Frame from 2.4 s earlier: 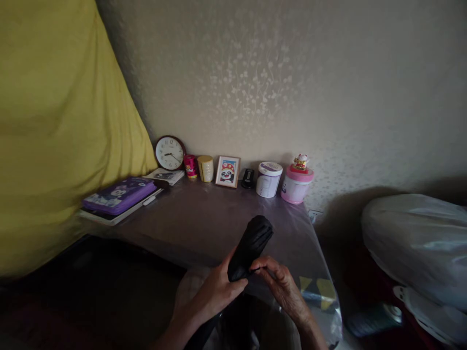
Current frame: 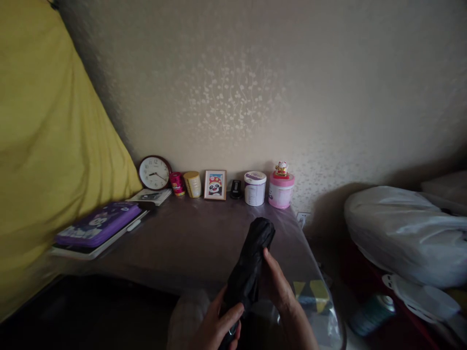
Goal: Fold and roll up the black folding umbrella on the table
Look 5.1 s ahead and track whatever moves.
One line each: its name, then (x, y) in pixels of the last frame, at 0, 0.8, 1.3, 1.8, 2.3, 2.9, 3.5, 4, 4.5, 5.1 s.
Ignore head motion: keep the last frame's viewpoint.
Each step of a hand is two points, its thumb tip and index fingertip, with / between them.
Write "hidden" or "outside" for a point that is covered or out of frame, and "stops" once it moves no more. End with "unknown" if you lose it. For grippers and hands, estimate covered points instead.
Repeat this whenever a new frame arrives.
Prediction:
black folding umbrella: (247, 272) (240, 268) stops
left hand: (246, 299)/(246, 295) (231, 302)/(225, 269) (231, 307)/(229, 274) stops
right hand: (267, 251)/(255, 248) (255, 255)/(254, 252) (239, 262)/(243, 257) (240, 261)/(244, 262) (242, 259)/(244, 264) (243, 257)/(244, 264) (245, 257)/(244, 263) (244, 255)/(244, 263) (242, 254)/(243, 262) (270, 261)/(273, 269)

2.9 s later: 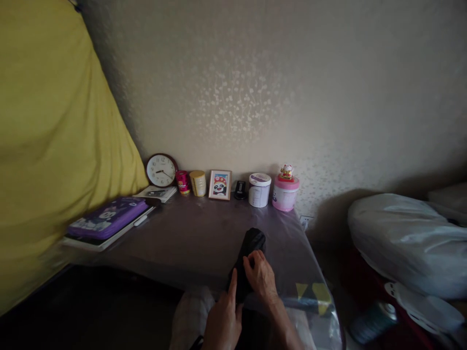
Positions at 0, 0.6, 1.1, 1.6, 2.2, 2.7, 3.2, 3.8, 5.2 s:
black folding umbrella: (243, 265) (244, 264) (244, 262) (243, 263) (244, 264) (244, 261) (244, 261) (238, 261) (257, 243)
right hand: (247, 256)/(248, 263) (249, 256)/(248, 262) (248, 254)/(248, 262) (247, 253)/(247, 261) (273, 262)/(276, 269) (254, 271)/(242, 264) (283, 265)/(275, 259) (294, 268)/(287, 265) (295, 273)/(288, 269)

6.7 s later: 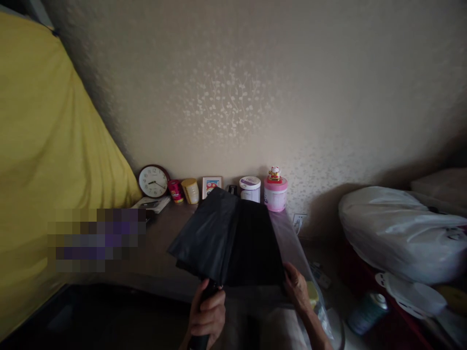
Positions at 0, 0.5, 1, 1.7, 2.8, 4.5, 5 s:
black folding umbrella: (222, 246) (224, 250) (243, 268) hidden (235, 251) (257, 276) (247, 271)
left hand: (212, 281)/(213, 305) (219, 279)/(211, 309) (239, 291)/(235, 317) unknown

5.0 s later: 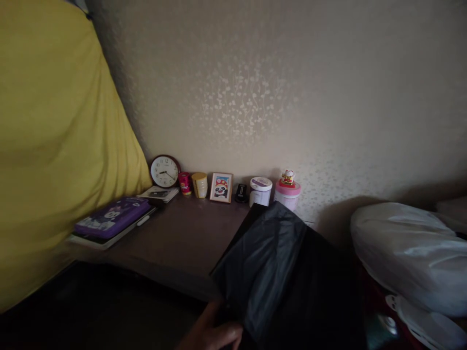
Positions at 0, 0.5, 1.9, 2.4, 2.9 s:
black folding umbrella: (254, 274) (245, 268) (250, 269) (250, 267) (252, 265)

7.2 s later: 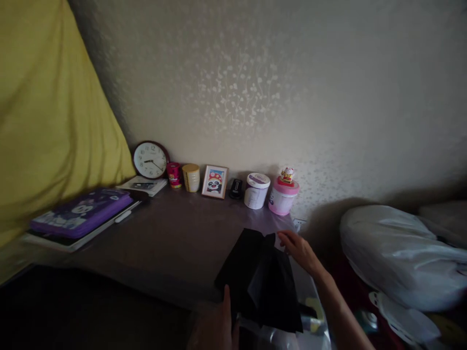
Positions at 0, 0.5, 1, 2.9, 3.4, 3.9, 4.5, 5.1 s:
left hand: (234, 322)/(226, 287) (235, 319)/(227, 287) (233, 319)/(228, 287) (233, 321)/(237, 285) unknown
right hand: (280, 234)/(276, 237) (272, 248)/(260, 241) (267, 250)/(254, 248) (239, 245)/(235, 246) (254, 245)/(250, 243) (240, 251)/(239, 254) unknown

